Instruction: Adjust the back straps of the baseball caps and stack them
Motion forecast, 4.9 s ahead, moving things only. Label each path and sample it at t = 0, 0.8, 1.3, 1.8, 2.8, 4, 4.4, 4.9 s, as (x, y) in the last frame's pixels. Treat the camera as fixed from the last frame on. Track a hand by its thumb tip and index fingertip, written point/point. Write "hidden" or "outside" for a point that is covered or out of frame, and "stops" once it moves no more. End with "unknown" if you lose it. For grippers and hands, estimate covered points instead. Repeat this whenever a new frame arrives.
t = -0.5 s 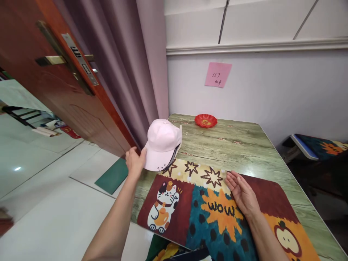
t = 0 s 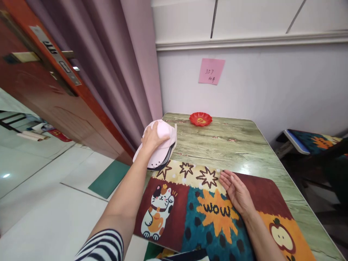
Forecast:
pink baseball cap: (161, 141) (155, 145) (155, 145) (155, 145) (157, 147) (162, 133) (212, 149) (210, 156)
left hand: (168, 138)/(157, 122) (214, 160)/(211, 169) (206, 127)/(216, 153) (208, 135)/(212, 156) (165, 168)/(158, 162) (151, 158)/(148, 160) (201, 174)/(197, 166) (198, 160)/(197, 155)
right hand: (230, 176)/(226, 172) (224, 159)/(218, 167) unknown

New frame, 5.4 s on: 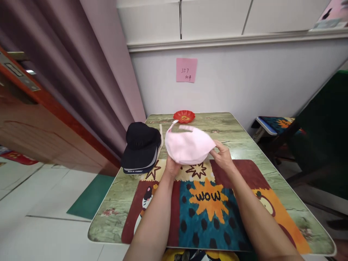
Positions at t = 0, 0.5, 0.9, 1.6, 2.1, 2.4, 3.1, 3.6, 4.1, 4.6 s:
pink baseball cap: (189, 145) (190, 149) (190, 149) (192, 146) (191, 145) (194, 146) stops
left hand: (170, 147)/(178, 144) (174, 145)/(177, 143) (183, 140)/(182, 134) (182, 139)/(184, 139) (184, 135)/(182, 130) (190, 137)/(189, 130) (189, 138)/(187, 133) (193, 139)/(192, 135) (196, 140)/(195, 134) (197, 140)/(195, 134)
right hand: (208, 149)/(206, 147) (215, 145)/(213, 144) (195, 147)/(194, 147) (204, 138)/(204, 142) (201, 134)/(200, 139) (197, 136)/(198, 140) (202, 133)/(201, 136) (202, 135)/(201, 139) (201, 135)/(203, 144) (200, 135)/(202, 144)

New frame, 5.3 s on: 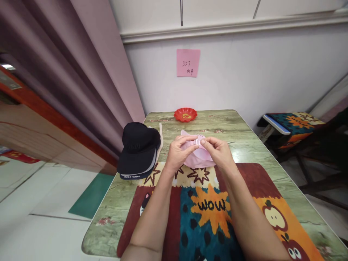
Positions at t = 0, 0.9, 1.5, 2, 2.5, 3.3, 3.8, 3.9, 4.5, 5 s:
left hand: (199, 146)/(197, 139) (196, 145)/(194, 136) (196, 147)/(195, 143) (196, 148)/(194, 143) (196, 149)/(194, 145) (196, 150)/(196, 146) (195, 148)/(195, 144) (195, 148)/(196, 145) (192, 146)/(193, 143) (191, 145)/(189, 147)
right hand: (201, 142)/(200, 146) (199, 142)/(197, 143) (197, 146)/(196, 148) (196, 146)/(196, 148) (196, 145)/(196, 148) (196, 146)/(197, 148) (196, 144)/(197, 143) (196, 143)/(199, 143) (194, 146)/(194, 142) (193, 147)/(191, 143)

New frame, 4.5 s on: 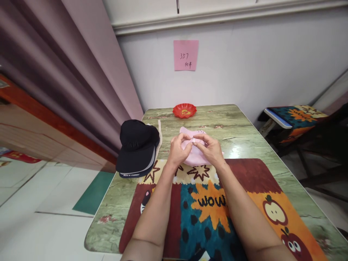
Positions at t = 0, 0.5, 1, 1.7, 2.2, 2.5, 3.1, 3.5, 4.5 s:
left hand: (191, 143)/(192, 140) (190, 142)/(188, 144) (185, 142)/(184, 142) (189, 140)/(186, 143) (191, 141)/(192, 145) (194, 149)/(195, 142) (196, 143)/(193, 144) (196, 142)/(193, 142) (195, 142)/(193, 140)
right hand: (193, 143)/(193, 139) (192, 144)/(190, 140) (193, 144)/(190, 140) (212, 139)/(207, 136) (195, 141)/(188, 140) (200, 141)/(189, 142) (199, 137)/(199, 140) stops

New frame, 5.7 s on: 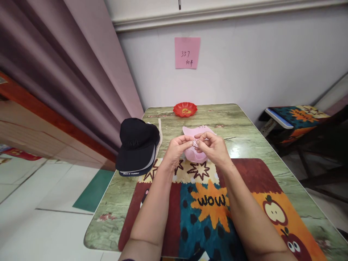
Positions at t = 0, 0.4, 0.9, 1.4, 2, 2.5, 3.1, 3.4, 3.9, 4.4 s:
right hand: (195, 142)/(200, 145) (195, 140)/(199, 144) (197, 141)/(200, 145) (195, 144)/(198, 145) (196, 144)/(197, 145) (197, 146)/(196, 144) (197, 144)/(198, 142) (198, 144)/(198, 141) (195, 146)/(191, 137) (194, 146)/(192, 142)

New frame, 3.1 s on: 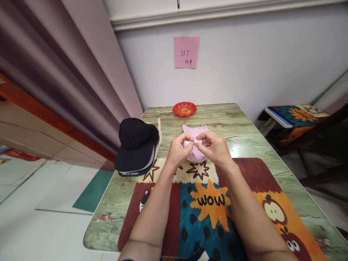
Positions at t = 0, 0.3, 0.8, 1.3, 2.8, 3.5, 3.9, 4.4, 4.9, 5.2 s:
left hand: (195, 144)/(193, 143) (196, 143)/(193, 143) (195, 144)/(191, 145) (192, 146)/(189, 146) (192, 141)/(192, 143) (185, 142)/(185, 144) (185, 140)/(185, 141) (190, 142)/(186, 145) (184, 139)/(179, 141) (187, 141)/(182, 142)
right hand: (197, 144)/(197, 142) (197, 144)/(197, 141) (194, 146)/(191, 137) (194, 146)/(191, 142) (195, 143)/(193, 139) (196, 144)/(193, 140) (195, 145)/(192, 140) (193, 148)/(193, 144) (198, 146)/(197, 142) (195, 149)/(194, 143)

